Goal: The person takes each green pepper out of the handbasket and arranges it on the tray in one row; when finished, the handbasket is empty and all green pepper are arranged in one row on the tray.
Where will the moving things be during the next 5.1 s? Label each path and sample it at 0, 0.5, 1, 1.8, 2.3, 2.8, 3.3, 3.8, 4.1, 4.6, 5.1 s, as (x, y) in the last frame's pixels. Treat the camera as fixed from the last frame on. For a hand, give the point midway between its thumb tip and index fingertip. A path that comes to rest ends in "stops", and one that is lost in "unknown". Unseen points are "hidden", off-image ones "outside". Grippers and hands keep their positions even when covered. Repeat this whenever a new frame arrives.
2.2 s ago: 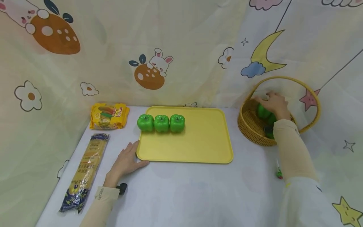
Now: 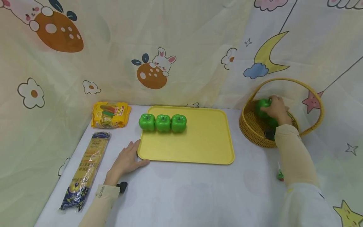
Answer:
green bell pepper: (264, 108) (262, 106) (264, 107) (244, 113) (223, 123) (207, 130) (203, 130) (203, 130) (202, 130) (201, 130) (198, 127)
right hand: (268, 102) (269, 100) (270, 104) (250, 112) (227, 123) (211, 129) (207, 129) (207, 129) (206, 130) (204, 130) (201, 127)

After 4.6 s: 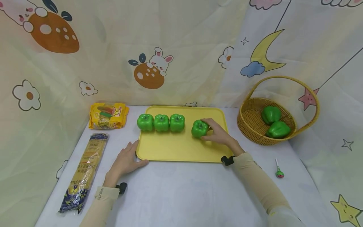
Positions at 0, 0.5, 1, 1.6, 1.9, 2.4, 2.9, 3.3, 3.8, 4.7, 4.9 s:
green bell pepper: (200, 129) (197, 126) (193, 125) stops
right hand: (202, 129) (199, 126) (195, 124) (194, 124) (195, 124) (195, 123) (200, 122) (213, 119) (238, 111) (272, 97) (273, 98)

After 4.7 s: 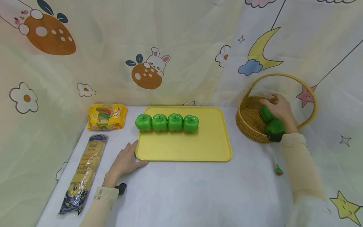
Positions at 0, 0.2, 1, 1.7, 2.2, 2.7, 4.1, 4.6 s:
green bell pepper: (267, 113) (267, 113) (267, 113) (267, 112) (266, 108) (262, 103) (230, 114) (220, 121)
right hand: (270, 95) (271, 96) (272, 102) (273, 108) (269, 102) (265, 98) (235, 112) (225, 121)

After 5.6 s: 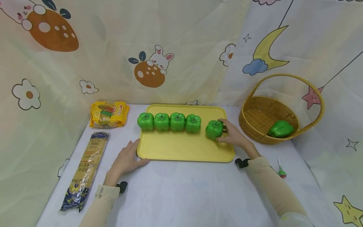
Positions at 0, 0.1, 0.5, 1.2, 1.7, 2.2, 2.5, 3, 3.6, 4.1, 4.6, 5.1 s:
right hand: (219, 130) (218, 130) (216, 128) (214, 127) (213, 125) (213, 124) (214, 125) (221, 123) (238, 121) (253, 117) (265, 120) (271, 121)

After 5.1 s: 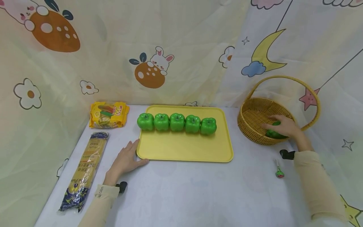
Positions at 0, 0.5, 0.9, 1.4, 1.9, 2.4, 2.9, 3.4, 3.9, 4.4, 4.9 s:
green bell pepper: (276, 131) (277, 132) (277, 131) (276, 130) (270, 118) (263, 114) (249, 119) (240, 122) (233, 125) (230, 127) (225, 130)
right hand: (269, 122) (271, 123) (273, 128) (273, 127) (269, 115) (265, 112) (252, 119) (244, 122) (238, 126) (233, 128) (227, 131)

